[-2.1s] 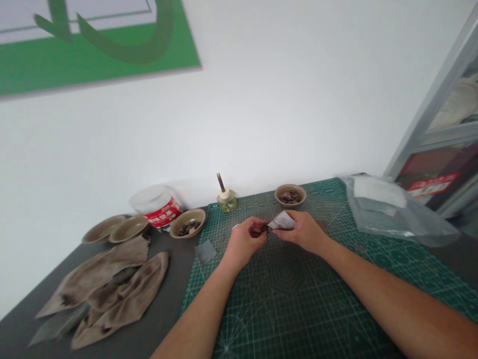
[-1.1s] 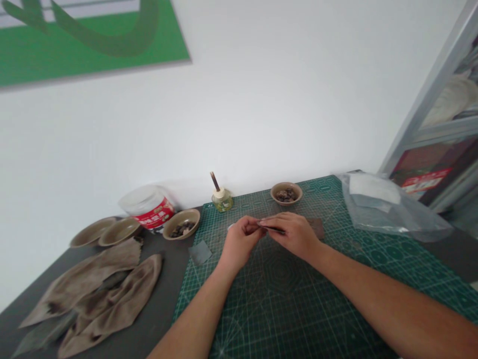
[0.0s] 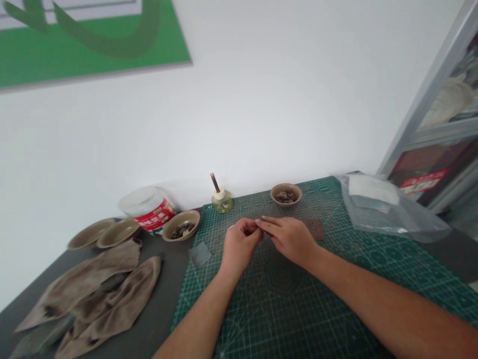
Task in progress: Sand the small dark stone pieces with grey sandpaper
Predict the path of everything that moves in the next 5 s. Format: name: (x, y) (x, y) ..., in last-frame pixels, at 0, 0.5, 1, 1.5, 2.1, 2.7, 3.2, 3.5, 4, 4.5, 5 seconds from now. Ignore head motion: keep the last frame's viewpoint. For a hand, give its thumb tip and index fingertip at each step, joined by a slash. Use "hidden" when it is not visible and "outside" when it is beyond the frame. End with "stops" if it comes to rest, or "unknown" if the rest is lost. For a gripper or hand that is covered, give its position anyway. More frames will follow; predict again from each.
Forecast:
grey sandpaper sheet: (266, 228) (265, 228) (274, 216) (268, 225) (269, 226) (265, 227) (269, 225) (264, 227) (265, 225) (263, 232) (264, 231)
right hand: (270, 233)/(256, 221) (274, 233)/(256, 219) (277, 221)/(267, 209) (274, 231)/(259, 216) (273, 230)/(260, 217) (273, 234)/(256, 219) (272, 231)/(259, 215) (272, 235)/(256, 219) (271, 234)/(256, 219) (273, 237)/(253, 224) (275, 236)/(255, 222)

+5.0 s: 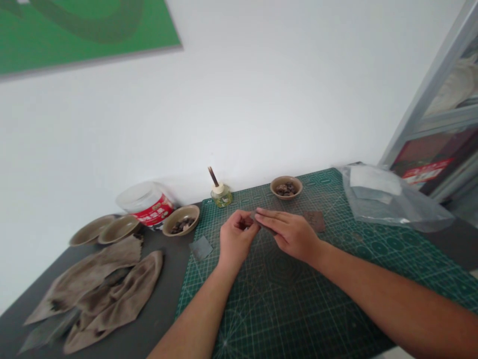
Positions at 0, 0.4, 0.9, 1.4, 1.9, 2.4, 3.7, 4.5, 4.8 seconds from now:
grey sandpaper sheet: (264, 224) (265, 221) (271, 222) (277, 213) (283, 261) (292, 292) (289, 281) (286, 280) (284, 283)
small dark stone piece: (254, 219) (255, 216) (259, 214) (260, 215) (253, 209) (293, 268) (301, 281) (299, 277) (296, 282)
left hand: (259, 223)/(255, 223) (257, 221)/(254, 225) (259, 221)/(254, 228) (260, 221)/(257, 222) (258, 216)/(255, 209) (294, 272)/(285, 276) (285, 294)/(291, 271) stops
right hand: (275, 229)/(254, 216) (274, 228)/(255, 217) (277, 218)/(262, 207) (282, 214)/(269, 205) (287, 263)/(282, 236) (293, 283)/(286, 272) (300, 289)/(300, 290) (299, 285)/(299, 285) (300, 288)/(300, 290)

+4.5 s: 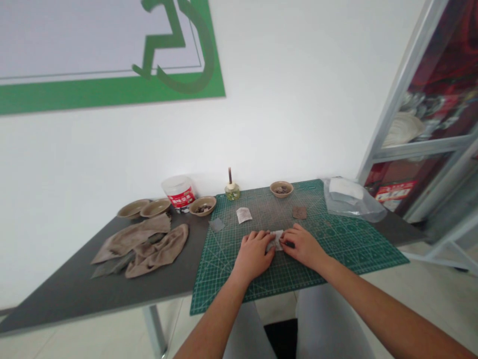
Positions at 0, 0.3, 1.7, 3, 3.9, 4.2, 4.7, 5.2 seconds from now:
small dark stone piece: (283, 241) (281, 244) (281, 247) (281, 242) (284, 249) (283, 248) (269, 243) (258, 236)
left hand: (273, 249)/(278, 237) (274, 249)/(277, 237) (274, 248)/(278, 237) (274, 248)/(278, 236) (275, 249)/(278, 237) (275, 248)/(278, 237) (268, 241)/(270, 242) (259, 237)/(257, 238)
right hand: (283, 246)/(283, 247) (283, 247)/(283, 249) (282, 250)/(283, 251) (282, 248)/(284, 249) (285, 254)/(286, 255) (284, 251)/(285, 253) (269, 248)/(270, 244) (272, 253)/(276, 234)

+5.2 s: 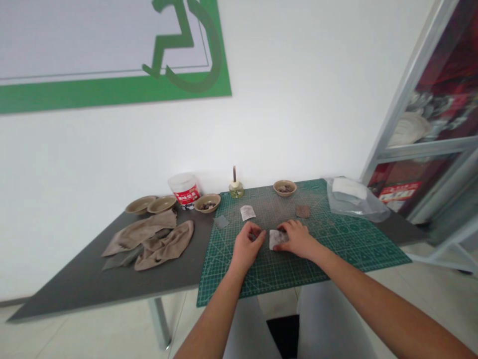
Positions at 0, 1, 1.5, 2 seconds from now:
grey sandpaper sheet: (278, 239) (281, 223) (281, 192) (274, 203)
small dark stone piece: (262, 232) (259, 226) (266, 202) (269, 207)
left hand: (264, 233)/(261, 234) (261, 232)/(257, 235) (270, 204)/(264, 203) (271, 209)/(272, 209)
right hand: (276, 249)/(280, 231) (283, 225)/(287, 223) (281, 195)/(276, 190) (275, 208)/(274, 208)

